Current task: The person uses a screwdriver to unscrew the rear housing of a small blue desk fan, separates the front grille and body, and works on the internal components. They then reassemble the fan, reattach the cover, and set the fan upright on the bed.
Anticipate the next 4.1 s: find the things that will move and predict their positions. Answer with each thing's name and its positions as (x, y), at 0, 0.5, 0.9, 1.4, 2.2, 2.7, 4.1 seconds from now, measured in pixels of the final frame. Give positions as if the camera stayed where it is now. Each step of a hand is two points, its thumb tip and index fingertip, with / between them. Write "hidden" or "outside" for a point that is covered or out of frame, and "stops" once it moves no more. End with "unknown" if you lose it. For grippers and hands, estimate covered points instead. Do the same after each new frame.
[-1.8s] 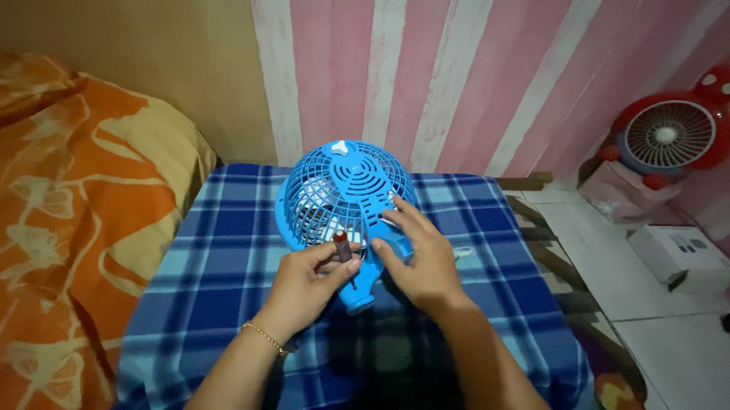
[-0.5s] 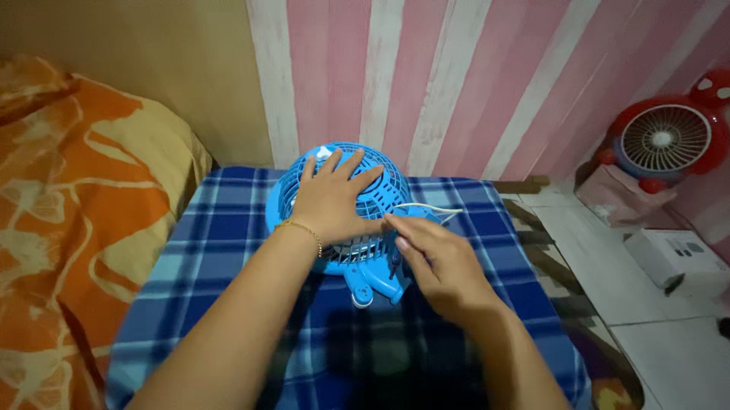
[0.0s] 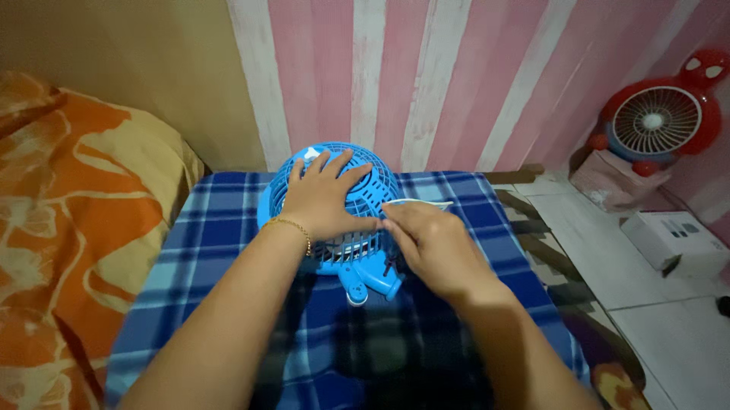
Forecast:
red-capped screwdriver: (391, 257) (393, 256) (393, 255) (395, 254) (391, 255) (397, 251) (406, 247)
right hand: (388, 226)/(384, 208) (384, 249)/(375, 238) (388, 233)/(384, 209) (393, 213)/(412, 219) (389, 241)/(382, 219) (401, 249)/(389, 229) (408, 246)/(393, 219)

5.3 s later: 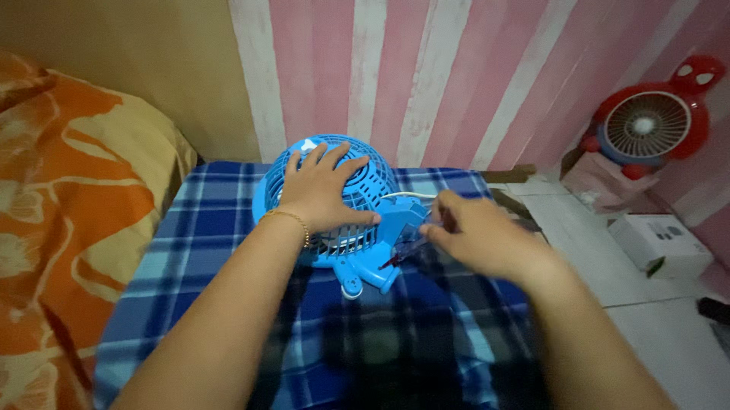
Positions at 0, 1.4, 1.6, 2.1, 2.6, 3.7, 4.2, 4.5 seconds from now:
red-capped screwdriver: (413, 243) (396, 241) (399, 240) (402, 239) (391, 252) (458, 260) (433, 251) (445, 246)
left hand: (378, 229)/(367, 158) (375, 229)/(365, 158) (376, 228)/(366, 158) (377, 228)/(366, 158) (377, 225)/(365, 157) (313, 222)/(333, 151) (332, 243)/(330, 225) (362, 244)/(371, 222)
right hand: (423, 232)/(437, 220) (399, 244)/(392, 209) (414, 235)/(405, 212) (415, 229)/(409, 215) (393, 217)/(414, 226) (436, 266)/(442, 249) (431, 243)/(429, 244) (435, 220)/(439, 207)

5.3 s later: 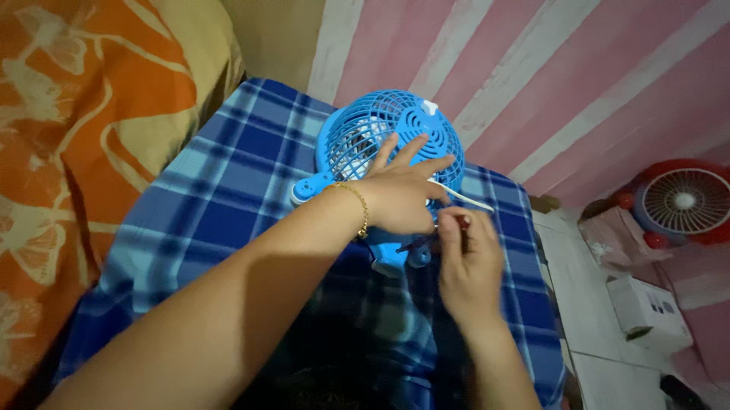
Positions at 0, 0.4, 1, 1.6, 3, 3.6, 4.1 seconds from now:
small blue desk fan: (388, 166) (386, 168) (384, 171) (384, 171) (376, 184) (406, 157) (423, 140)
red-capped screwdriver: (431, 237) (423, 235) (437, 224) (416, 234) (453, 229) (477, 237) (416, 187)
left hand: (426, 230)/(443, 210) (416, 242)/(438, 222) (424, 252)/(426, 227) (420, 245)/(430, 224) (380, 177)/(322, 125) (360, 99)/(375, 109) (437, 39)/(440, 82)
right hand: (447, 215)/(445, 211) (441, 225)/(444, 192) (437, 225)/(436, 201) (425, 215)/(437, 209) (450, 180)/(435, 201) (485, 138)/(463, 160) (362, 166)/(414, 172)

